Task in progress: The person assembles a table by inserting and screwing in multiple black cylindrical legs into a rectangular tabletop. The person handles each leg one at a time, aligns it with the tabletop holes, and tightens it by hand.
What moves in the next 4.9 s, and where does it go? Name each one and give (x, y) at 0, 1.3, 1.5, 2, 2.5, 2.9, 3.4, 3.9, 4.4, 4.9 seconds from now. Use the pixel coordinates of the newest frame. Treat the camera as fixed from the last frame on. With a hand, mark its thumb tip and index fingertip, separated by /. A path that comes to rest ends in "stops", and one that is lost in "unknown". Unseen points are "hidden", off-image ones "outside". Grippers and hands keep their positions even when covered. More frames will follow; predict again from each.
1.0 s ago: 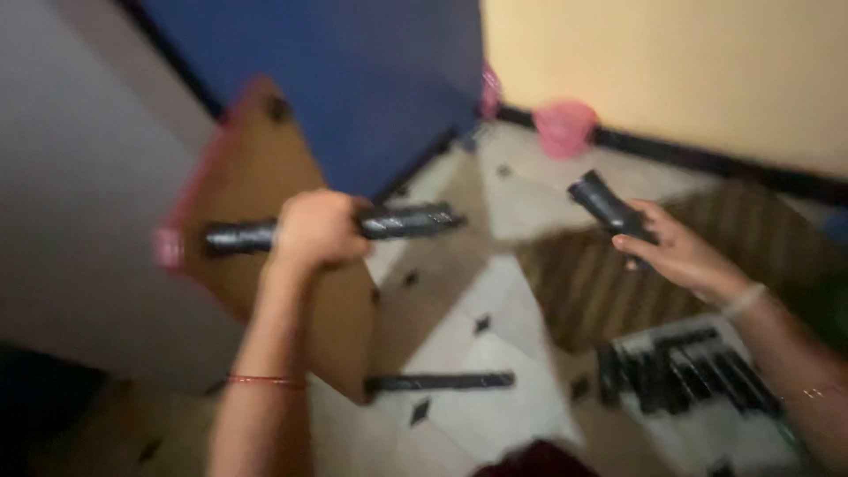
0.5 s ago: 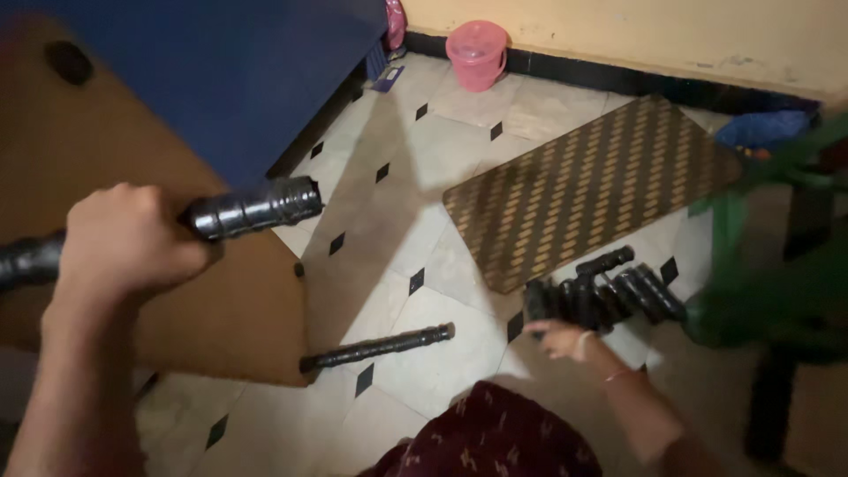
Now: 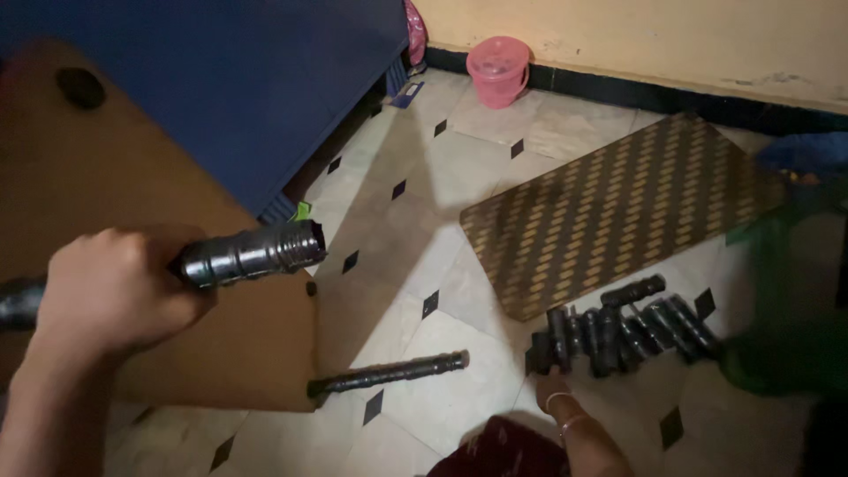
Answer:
red-edged wooden tabletop: (166, 245) (120, 298) (111, 297) (127, 306) (102, 307) (106, 303) (99, 306) (87, 314) (96, 279) (182, 270)
ribbed black leg segment: (258, 252) (311, 240) (309, 249) (291, 263) (298, 265) (296, 266) (268, 254) (325, 198) (500, 250) (576, 391)
black table leg base: (86, 289) (145, 280) (155, 280) (136, 284) (134, 287) (138, 284) (126, 283) (100, 283) (77, 287) (112, 260)
left hand: (198, 287)/(201, 257) (209, 278)/(215, 252) (217, 278)/(217, 258) (159, 297)/(166, 278) (159, 298)/(170, 280) (159, 298)/(172, 276) (157, 295)/(157, 263) (140, 282)/(115, 251) (155, 302)/(91, 247) (96, 266)/(77, 254)
right hand: (548, 391)/(535, 371) (278, 293)/(282, 236) (241, 291)/(277, 269) (244, 279)/(243, 274) (254, 276)/(250, 274) (260, 314)/(240, 283) (280, 306)/(250, 246) (338, 254)/(331, 203) (503, 264)/(492, 224) (565, 389)/(554, 373)

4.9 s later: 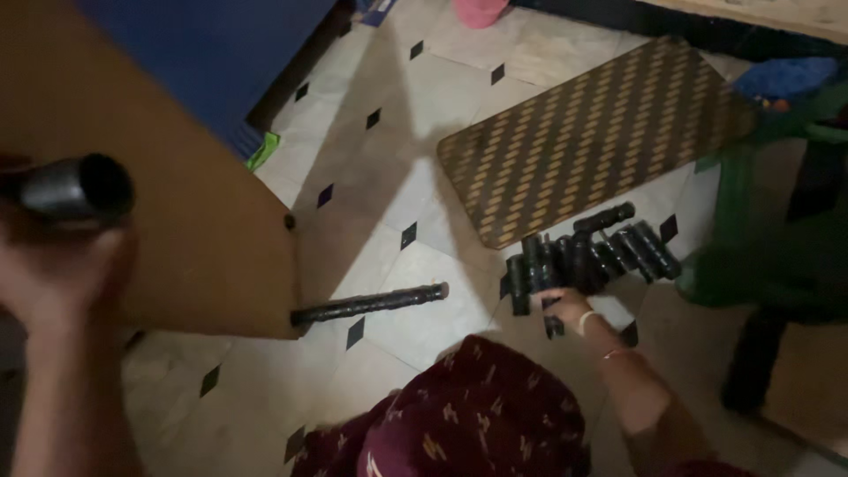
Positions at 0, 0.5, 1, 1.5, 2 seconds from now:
red-edged wooden tabletop: (139, 199) (149, 199) (66, 186) (66, 234) (78, 257)
black table leg base: (60, 188) (52, 209) (34, 219) (77, 198) (55, 192)
left hand: (42, 194)/(21, 182) (12, 210)/(18, 207) (111, 220)/(24, 200) (167, 258)/(44, 156) (89, 471)/(80, 380)
right hand: (543, 312)/(533, 297) (548, 327)/(540, 320) (533, 291)/(525, 274) (128, 140)/(109, 127) (21, 211)/(89, 172)

